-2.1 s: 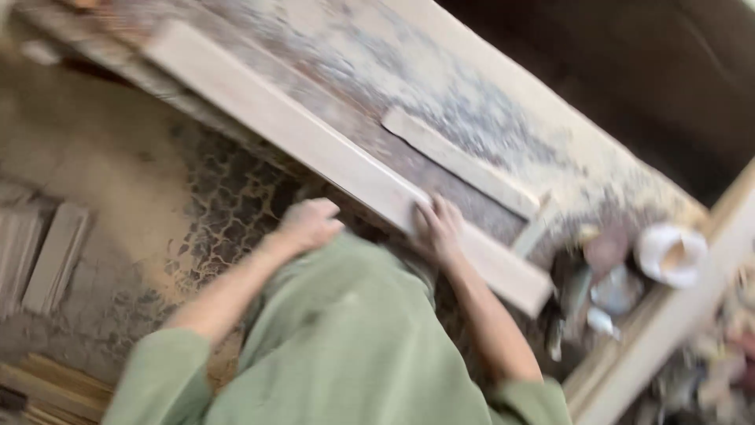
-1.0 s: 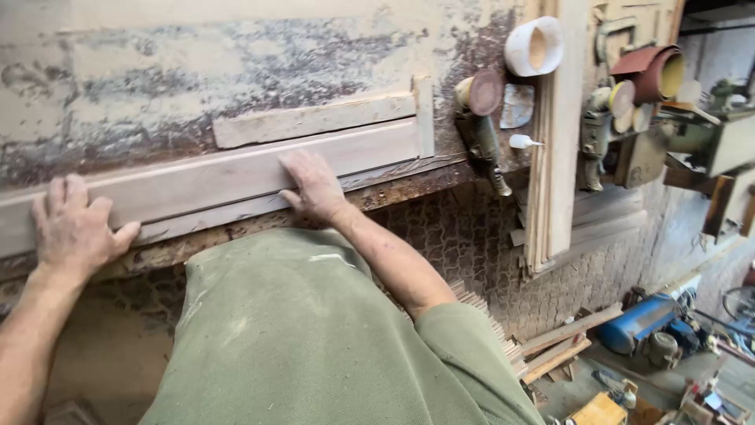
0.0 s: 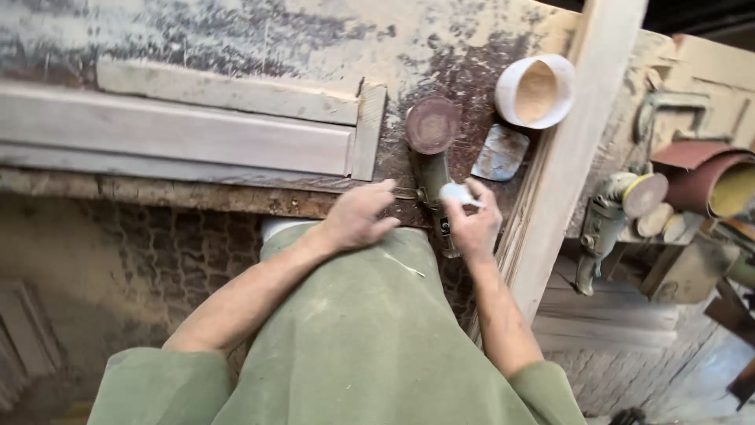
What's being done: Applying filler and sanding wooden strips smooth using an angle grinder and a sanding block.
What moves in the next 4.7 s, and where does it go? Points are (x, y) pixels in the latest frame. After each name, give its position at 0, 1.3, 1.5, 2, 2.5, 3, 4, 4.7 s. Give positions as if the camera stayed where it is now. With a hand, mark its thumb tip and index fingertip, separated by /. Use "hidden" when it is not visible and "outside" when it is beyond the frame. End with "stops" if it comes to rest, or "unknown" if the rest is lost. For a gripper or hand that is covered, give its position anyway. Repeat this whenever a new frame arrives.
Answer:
small white glue bottle: (458, 196) (269, 183) (262, 179) (262, 167) (259, 162) (311, 172) (338, 168) (340, 163)
left hand: (394, 219)/(390, 198) (294, 188)/(281, 171) (289, 189)/(273, 170) (282, 178)/(266, 166) (281, 174)/(263, 162) (322, 181)/(308, 177) (343, 170)/(332, 179) (347, 173)/(332, 174)
right hand: (445, 197)/(465, 184) (485, 144)/(480, 155) (354, 170)/(356, 168) (305, 188)/(344, 158) (316, 183)/(362, 149) (321, 185)/(361, 146) (363, 191)/(398, 163) (364, 190)/(397, 160)

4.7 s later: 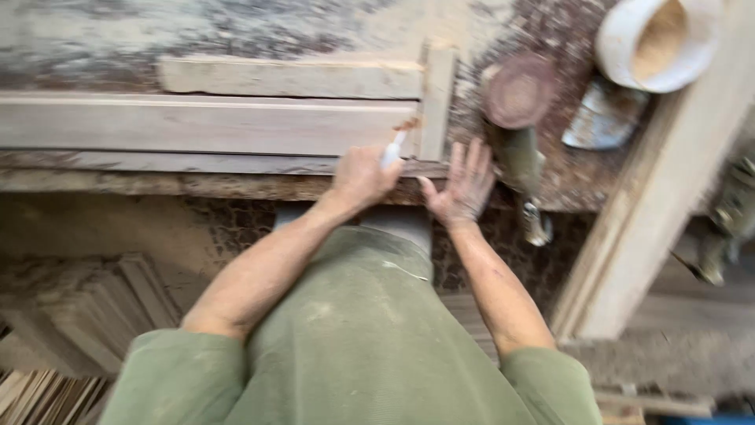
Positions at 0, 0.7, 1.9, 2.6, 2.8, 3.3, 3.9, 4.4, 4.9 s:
small white glue bottle: (392, 152) (216, 168) (114, 177) (146, 183) (172, 187) (493, 210) (547, 193) stops
angle grinder with sanding disc: (518, 148) (518, 148) (518, 148) (518, 148) (518, 148) (518, 148) (518, 148) (397, 152) (129, 204)
left hand: (399, 163)/(383, 163) (230, 170)/(232, 177) (113, 177)/(124, 185) (143, 197)/(139, 180) (161, 200)/(161, 190) (228, 176)/(226, 166) (276, 252)/(262, 251) (301, 264)/(302, 241) (130, 314)/(147, 301)
right hand: (418, 177)/(456, 144) (430, 193)/(461, 160) (293, 196)/(307, 194) (143, 197)/(157, 174) (163, 194)/(177, 179) (478, 207)/(506, 208) (491, 181)/(518, 173) (353, 187)/(366, 161) (81, 249)/(85, 207)

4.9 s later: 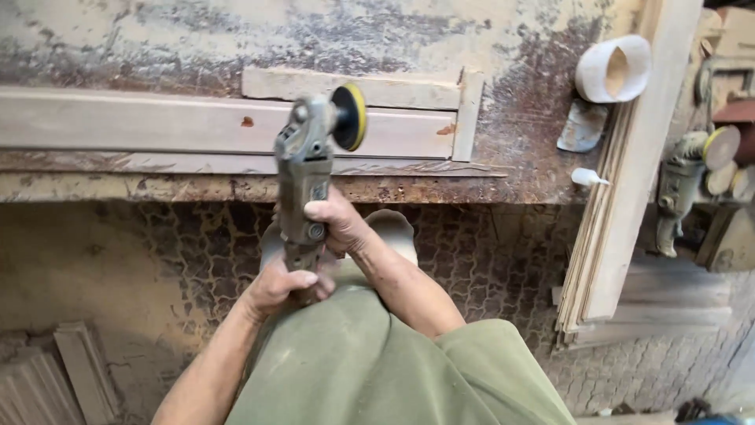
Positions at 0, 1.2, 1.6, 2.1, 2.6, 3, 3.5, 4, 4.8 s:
angle grinder with sanding disc: (304, 183) (419, 152) (414, 162) (425, 167) (433, 171) (305, 170) (242, 176) (293, 166) (327, 149)
left hand: (322, 274)/(325, 266) (408, 215)/(396, 232) (402, 223)/(391, 233) (406, 226)/(390, 235) (403, 229)/(386, 236) (295, 239)/(284, 248) (245, 247)/(242, 264) (286, 234)/(278, 245) (312, 211)/(302, 219)
right hand: (304, 208)/(294, 177) (405, 169)/(410, 151) (398, 177)/(403, 161) (406, 179)/(410, 167) (405, 183)/(406, 177) (284, 195)/(294, 185) (212, 204)/(233, 187) (266, 192)/(279, 177) (305, 162)/(311, 153)

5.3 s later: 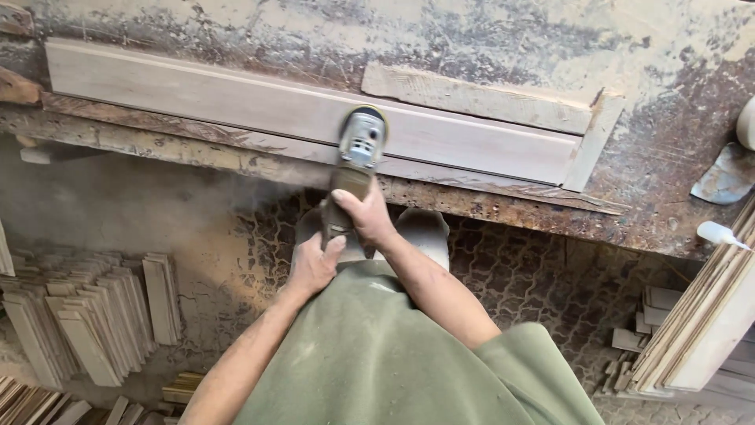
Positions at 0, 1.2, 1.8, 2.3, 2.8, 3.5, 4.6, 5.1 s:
angle grinder with sanding disc: (354, 174) (177, 140) (117, 124) (79, 128) (496, 189) (207, 122) (113, 138) (331, 189)
left hand: (348, 238)/(338, 254) (179, 206)/(195, 227) (95, 195)/(121, 218) (103, 205)/(128, 228) (450, 244)/(425, 245) (192, 203)/(203, 219) (124, 207)/(149, 246) (273, 245)/(282, 250)
right hand: (323, 194)/(340, 175) (152, 166)/(165, 142) (84, 146)/(106, 132) (29, 160)/(82, 145) (489, 184)/(476, 174) (192, 154)/(208, 134) (87, 167)/(117, 146) (328, 196)/(330, 193)

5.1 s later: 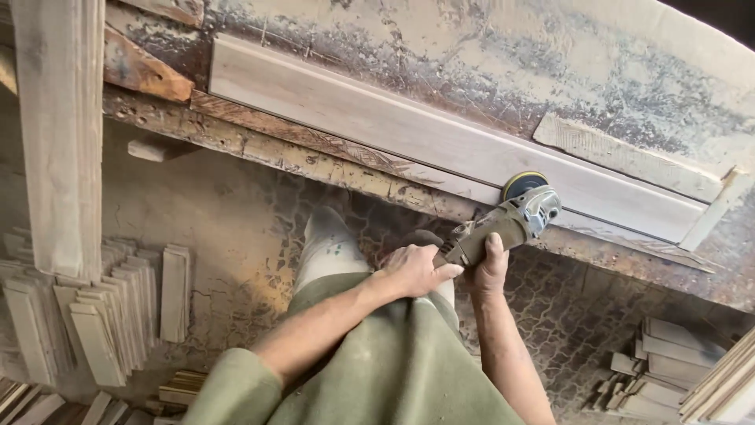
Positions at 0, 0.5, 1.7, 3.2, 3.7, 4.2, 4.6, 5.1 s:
pale wooden strip: (454, 145) (454, 145) (454, 145) (593, 223) (574, 232) (498, 415) (377, 362) (324, 233)
angle grinder with sanding disc: (501, 227) (235, 159) (630, 335) outside hidden hidden hidden hidden
left hand: (459, 270)/(430, 269) (255, 233)/(260, 260) (569, 382)/(561, 358) (601, 209)/(586, 193) (603, 222)/(573, 185) (554, 324)/(511, 307) (413, 335)/(390, 313) (352, 273)/(328, 262)
right hand: (491, 230)/(485, 226) (207, 196)/(217, 173) (610, 352)/(615, 333) outside unknown

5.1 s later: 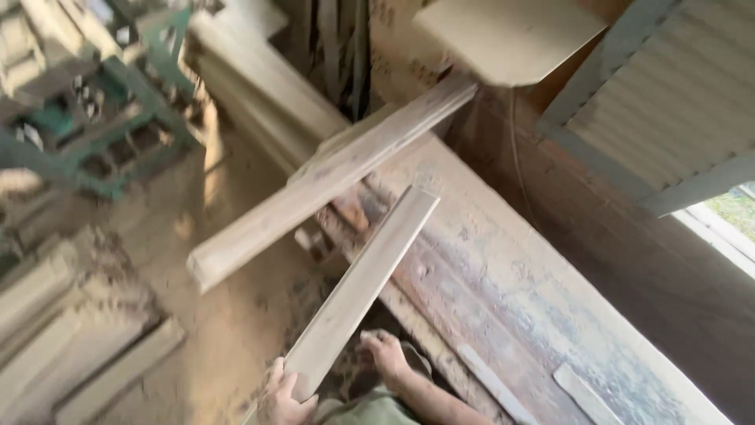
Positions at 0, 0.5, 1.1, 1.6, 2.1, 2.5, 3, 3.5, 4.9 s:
pale wooden strip: (336, 321) (315, 157) (418, 61) hidden hidden hidden hidden hidden hidden
pale wooden strip: outside outside outside outside outside outside outside outside (630, 349)
left hand: (317, 396)/(301, 372) (327, 182)/(314, 162) (382, 121)/(366, 98) unknown
right hand: (368, 332)/(363, 336) (448, 277)/(440, 276) (351, 358)/(339, 358) unknown

